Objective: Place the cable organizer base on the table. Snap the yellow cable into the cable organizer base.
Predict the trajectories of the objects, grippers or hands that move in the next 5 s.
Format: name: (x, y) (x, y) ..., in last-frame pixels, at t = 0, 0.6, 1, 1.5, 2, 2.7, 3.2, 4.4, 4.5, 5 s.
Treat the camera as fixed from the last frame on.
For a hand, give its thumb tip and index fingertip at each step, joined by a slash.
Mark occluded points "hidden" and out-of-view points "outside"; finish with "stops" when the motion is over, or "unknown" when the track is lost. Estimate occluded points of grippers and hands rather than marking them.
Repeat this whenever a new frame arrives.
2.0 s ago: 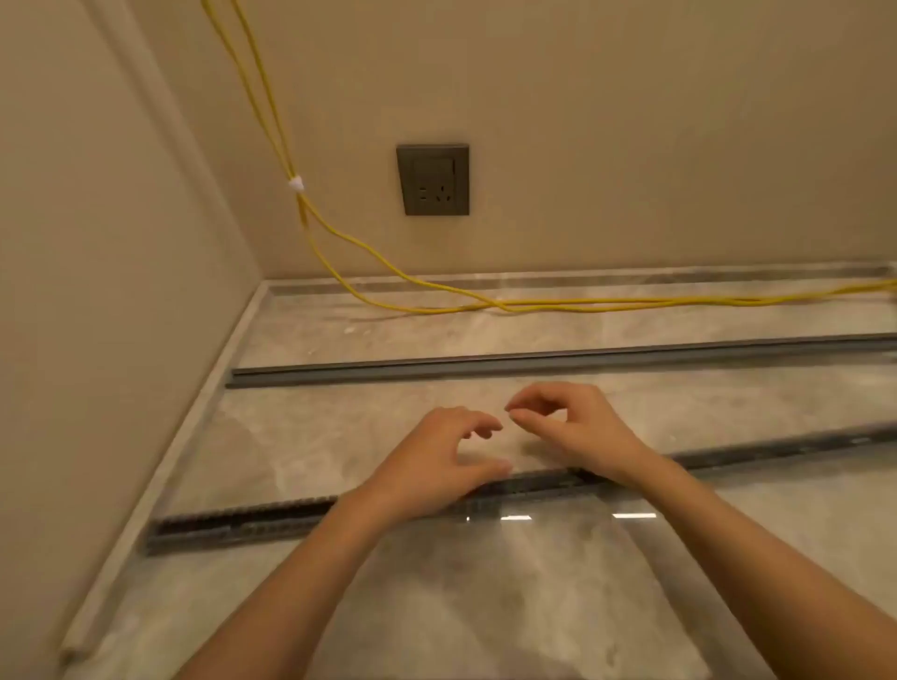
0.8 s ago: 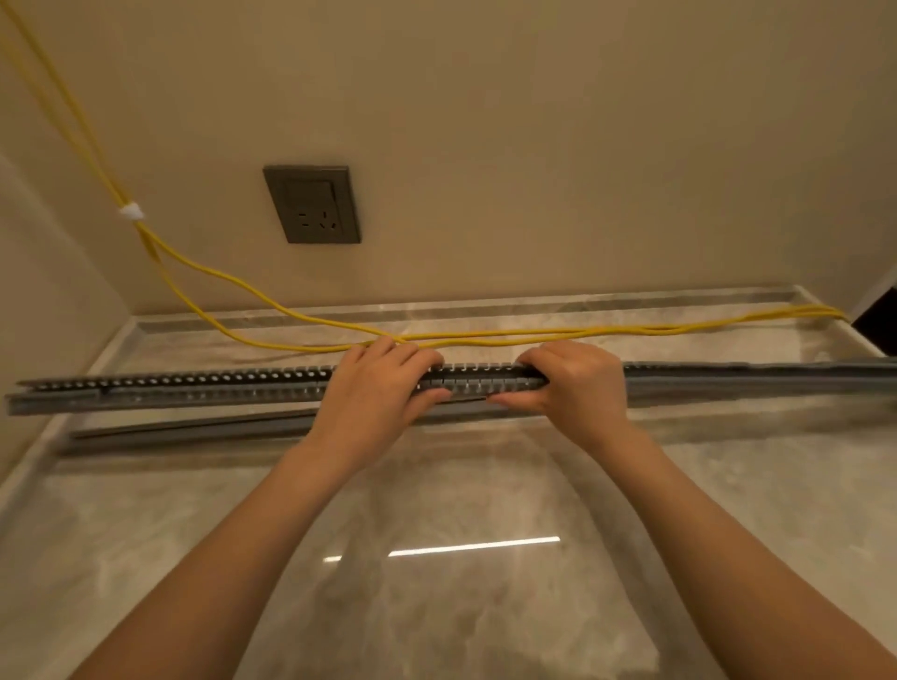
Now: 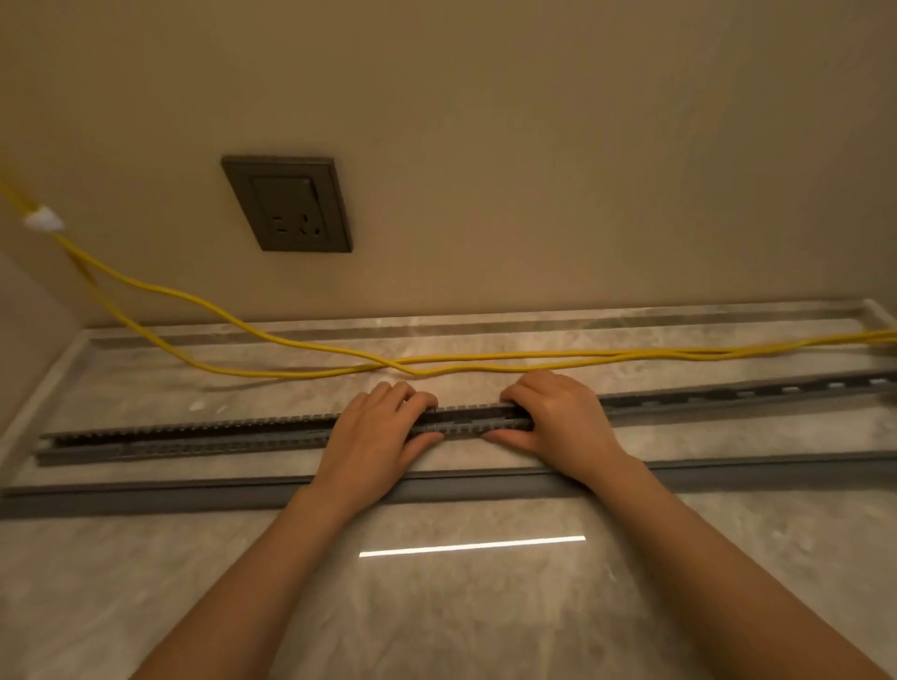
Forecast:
gray slotted cable organizer base: (491, 418) (513, 435) (533, 412) stops
yellow cable: (406, 367) (406, 367) (406, 367) (406, 367) (391, 379) (324, 409) (338, 427) (354, 401) stops
left hand: (441, 432)/(433, 406) (426, 468)/(420, 426) (314, 398)/(304, 343) (245, 386)/(233, 310) (136, 392)/(138, 372) outside/(15, 401) (23, 492)/(27, 430) (110, 469)/(92, 423) (110, 463)/(94, 419) (98, 456)/(114, 405)
right hand: (484, 431)/(508, 405) (515, 472)/(523, 435) (397, 409)/(404, 365) (242, 395)/(260, 321) (215, 384)/(247, 378) (99, 425)/(109, 408) (133, 482)/(139, 448) (180, 435)/(165, 404) (185, 438)/(166, 405) (147, 454)/(140, 412)

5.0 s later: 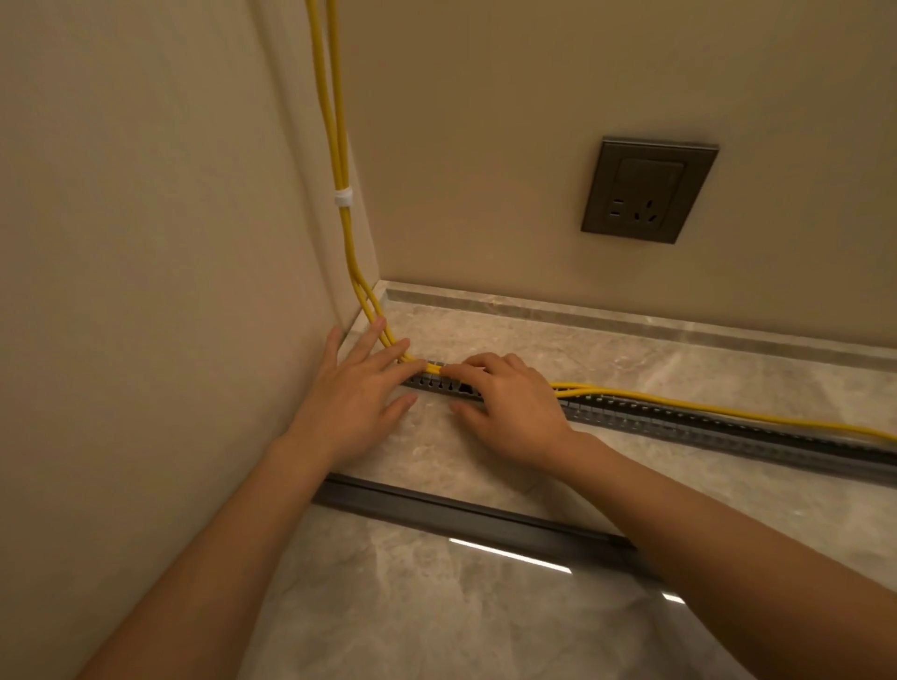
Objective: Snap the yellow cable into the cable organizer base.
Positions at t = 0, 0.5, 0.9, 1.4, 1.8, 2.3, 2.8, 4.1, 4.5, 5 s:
yellow cable: (624, 394) (620, 395) (620, 394) (624, 394) (625, 392) (632, 386) (658, 388) (698, 396) (698, 404) (695, 409)
left hand: (416, 388)/(426, 348) (415, 403)/(414, 369) (392, 400)/(397, 341) (390, 388)/(397, 340) (385, 381)/(386, 348) (408, 365)/(395, 340) (427, 365)/(414, 331) (536, 410)/(533, 377) (550, 401)/(552, 373) (582, 408)/(589, 386)
right hand: (452, 397)/(443, 359) (436, 399)/(440, 361) (423, 390)/(420, 353) (420, 397)/(413, 352) (436, 379)/(441, 344) (448, 369)/(458, 343) (479, 367)/(474, 341) (656, 381)/(694, 395) (651, 387)/(699, 412) (658, 394)/(693, 407)

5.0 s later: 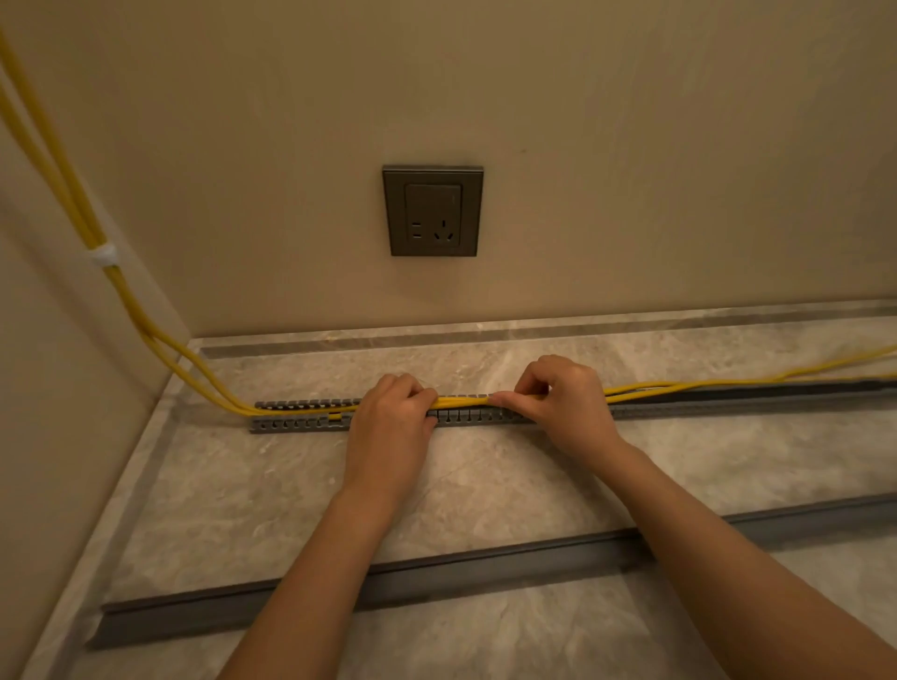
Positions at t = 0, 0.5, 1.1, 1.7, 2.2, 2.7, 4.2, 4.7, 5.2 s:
yellow cable: (533, 398) (530, 400) (532, 405) (555, 407) (594, 404) (611, 401) (614, 406) (606, 408) (687, 404)
left hand: (431, 427)/(433, 404) (430, 413)/(432, 407) (448, 436)/(436, 411) (550, 428)/(538, 392) (556, 422)/(546, 401) (549, 426)/(540, 420) (673, 446)/(669, 388) (672, 444)/(665, 385) (650, 341)/(682, 346)
right hand: (493, 396)/(524, 400) (491, 393)/(517, 392) (490, 390)/(494, 388) (551, 407)/(535, 393) (670, 371)/(666, 373) (695, 366)/(729, 385) (712, 409)/(688, 390) (706, 424)/(684, 392) (771, 344)/(726, 347)

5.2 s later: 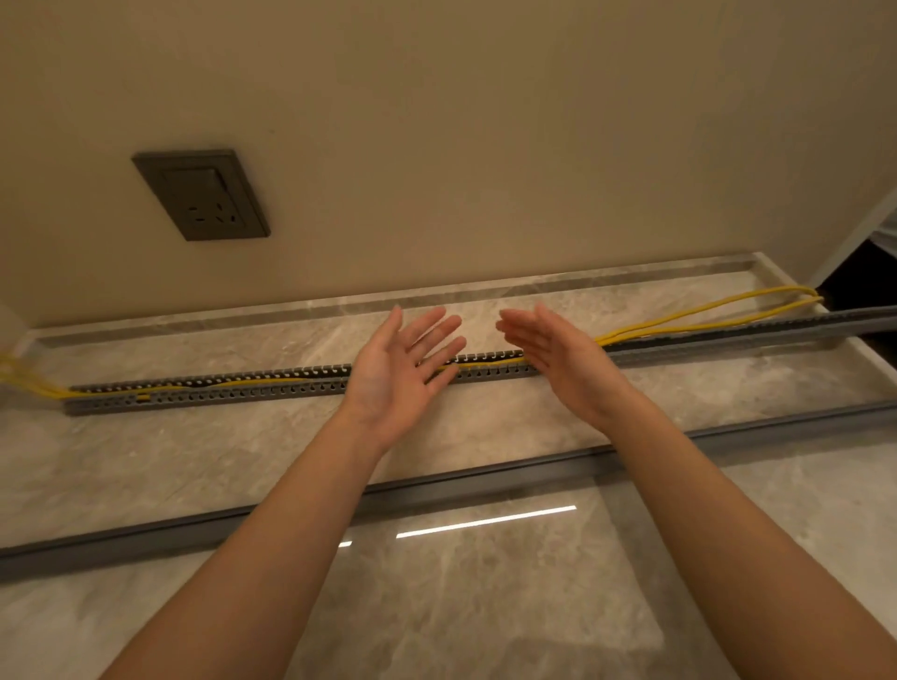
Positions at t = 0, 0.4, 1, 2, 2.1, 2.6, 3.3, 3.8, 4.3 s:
yellow cable: (448, 367) (448, 367) (422, 367) (434, 369) (433, 368) (421, 369) (417, 370) (424, 369) (433, 368)
left hand: (405, 311)/(449, 314) (446, 321)/(478, 314) (539, 345)/(540, 348) (550, 354)/(539, 368) (555, 355)/(540, 367) (556, 353)/(531, 358) (560, 351)/(536, 357) (605, 358)/(596, 350) (610, 360)/(596, 351)
right hand: (526, 307)/(497, 313) (619, 302)/(553, 306) (630, 333)/(628, 347) (627, 332)/(641, 323) (626, 331)/(644, 326) (631, 338)/(632, 331) (647, 368)/(636, 342) (642, 378)/(631, 344) (640, 377)/(627, 342)

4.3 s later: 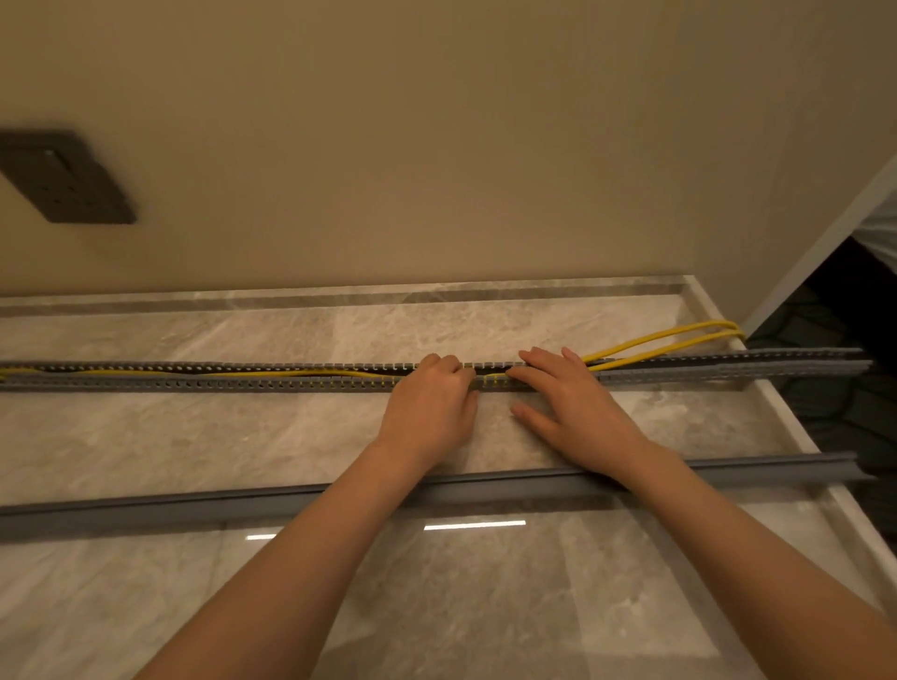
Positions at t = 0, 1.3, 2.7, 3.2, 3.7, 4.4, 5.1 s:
yellow cable: (280, 374) (346, 370) (355, 368) (390, 368) (413, 376) (415, 377) (422, 372)
left hand: (476, 381)/(472, 370) (570, 389)/(567, 382) (563, 398)/(565, 400) (672, 382)/(664, 359) (653, 392)/(661, 384) (683, 393)/(671, 371) (683, 403)/(674, 349)
right hand: (513, 402)/(508, 363) (699, 343)/(697, 332) (673, 356)/(710, 354) (693, 342)/(708, 357) (816, 346)/(765, 347) outside/(848, 421) (752, 381)/(713, 396)

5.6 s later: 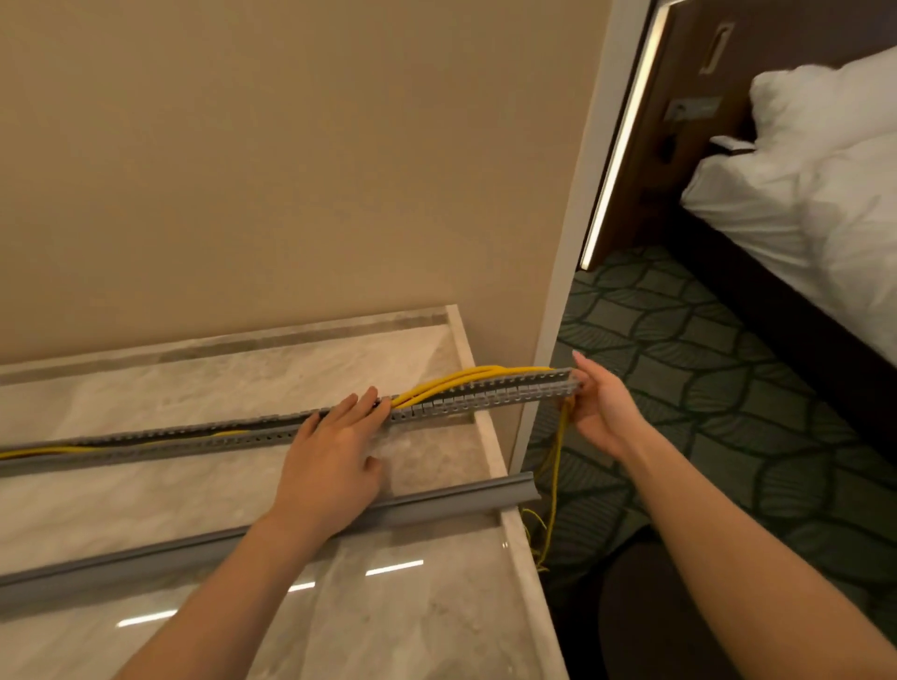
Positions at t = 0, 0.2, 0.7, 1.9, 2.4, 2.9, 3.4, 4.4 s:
yellow cable: (56, 450) (58, 450) (42, 455) (7, 457) (34, 451) (31, 452) (44, 450) outside
left hand: (373, 450)/(390, 385) (371, 449)/(389, 384) (372, 448)/(386, 383) (411, 441)/(416, 399) (446, 435)/(447, 394) (447, 425)/(448, 383) (462, 429)/(463, 383) (405, 447)/(394, 401)
right hand: (568, 355)/(558, 380) (557, 342)/(553, 359) (564, 353)/(565, 380) (483, 431)/(487, 388) (464, 430)/(477, 399) (459, 406)/(473, 391) (502, 418)/(505, 393) (424, 452)/(431, 405)

